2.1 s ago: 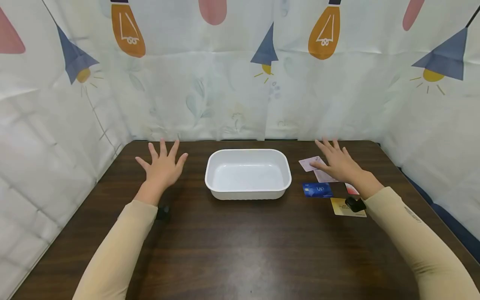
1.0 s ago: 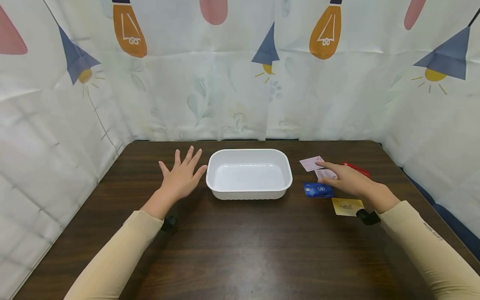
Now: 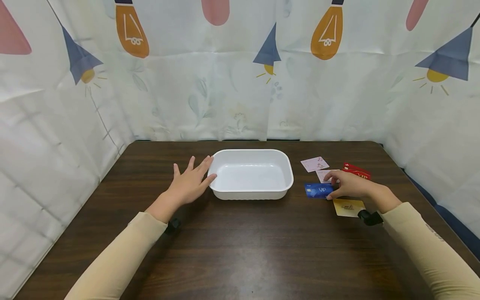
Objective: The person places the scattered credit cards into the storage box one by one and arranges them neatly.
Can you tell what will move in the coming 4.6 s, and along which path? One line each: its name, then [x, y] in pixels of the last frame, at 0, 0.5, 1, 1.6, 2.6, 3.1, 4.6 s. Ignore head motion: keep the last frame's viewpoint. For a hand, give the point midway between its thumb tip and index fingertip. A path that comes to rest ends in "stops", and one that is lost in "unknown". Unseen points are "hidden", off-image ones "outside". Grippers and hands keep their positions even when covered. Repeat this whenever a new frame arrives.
blue VIP card: [319, 191] [320, 191] [320, 190] [320, 190] [321, 190] [321, 189] [310, 167]
right hand: [321, 190] [322, 191] [324, 192] [323, 191] [325, 192] [325, 190] [316, 160]

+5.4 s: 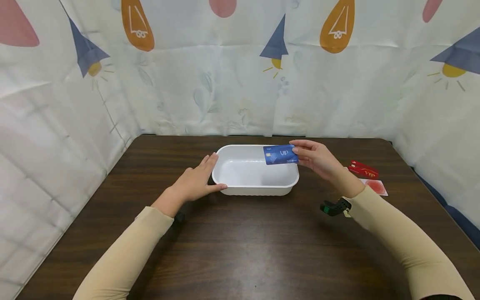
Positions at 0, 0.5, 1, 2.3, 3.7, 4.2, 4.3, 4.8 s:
blue VIP card: [281, 154] [256, 155] [246, 156] [236, 167] stops
right hand: [285, 146] [259, 148] [248, 151] [237, 161] [237, 167] stops

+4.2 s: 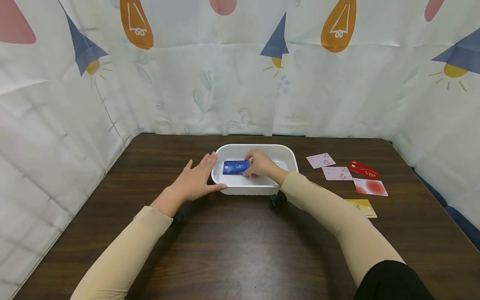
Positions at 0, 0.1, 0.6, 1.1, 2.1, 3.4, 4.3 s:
right hand: [236, 169] [237, 169] [237, 168] [237, 167] [238, 167] [268, 157] [310, 145]

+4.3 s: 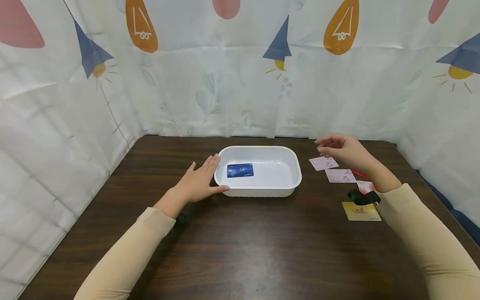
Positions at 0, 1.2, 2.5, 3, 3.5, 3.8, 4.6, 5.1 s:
pale pink floral card: [341, 176] [341, 176] [340, 176] [339, 176] [340, 176] [340, 175] [342, 170] [340, 165]
right hand: [313, 147] [345, 172] [346, 177] [344, 174] [344, 176] [344, 175] [347, 165] [346, 161]

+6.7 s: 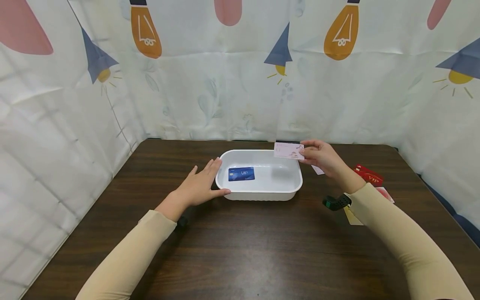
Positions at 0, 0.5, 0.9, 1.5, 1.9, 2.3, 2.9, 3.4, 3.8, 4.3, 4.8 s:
pale pink floral card: [289, 150] [276, 155] [266, 159] [267, 166] [267, 169] [267, 170] [268, 172] stops
right hand: [295, 147] [280, 150] [268, 154] [266, 161] [266, 163] [266, 167] [268, 174] [270, 179] [270, 178] [269, 166] [276, 156]

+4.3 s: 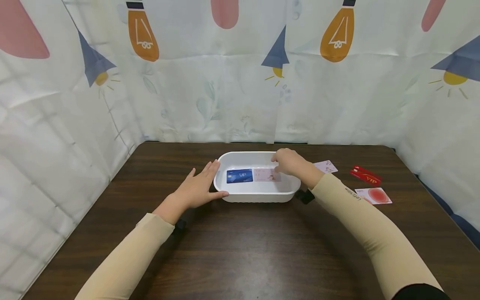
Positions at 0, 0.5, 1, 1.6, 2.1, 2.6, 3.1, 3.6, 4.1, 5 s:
right hand: [267, 167] [274, 157] [294, 145] [321, 142] [324, 157] [323, 164] [322, 165] [322, 165] [324, 164] [336, 163]

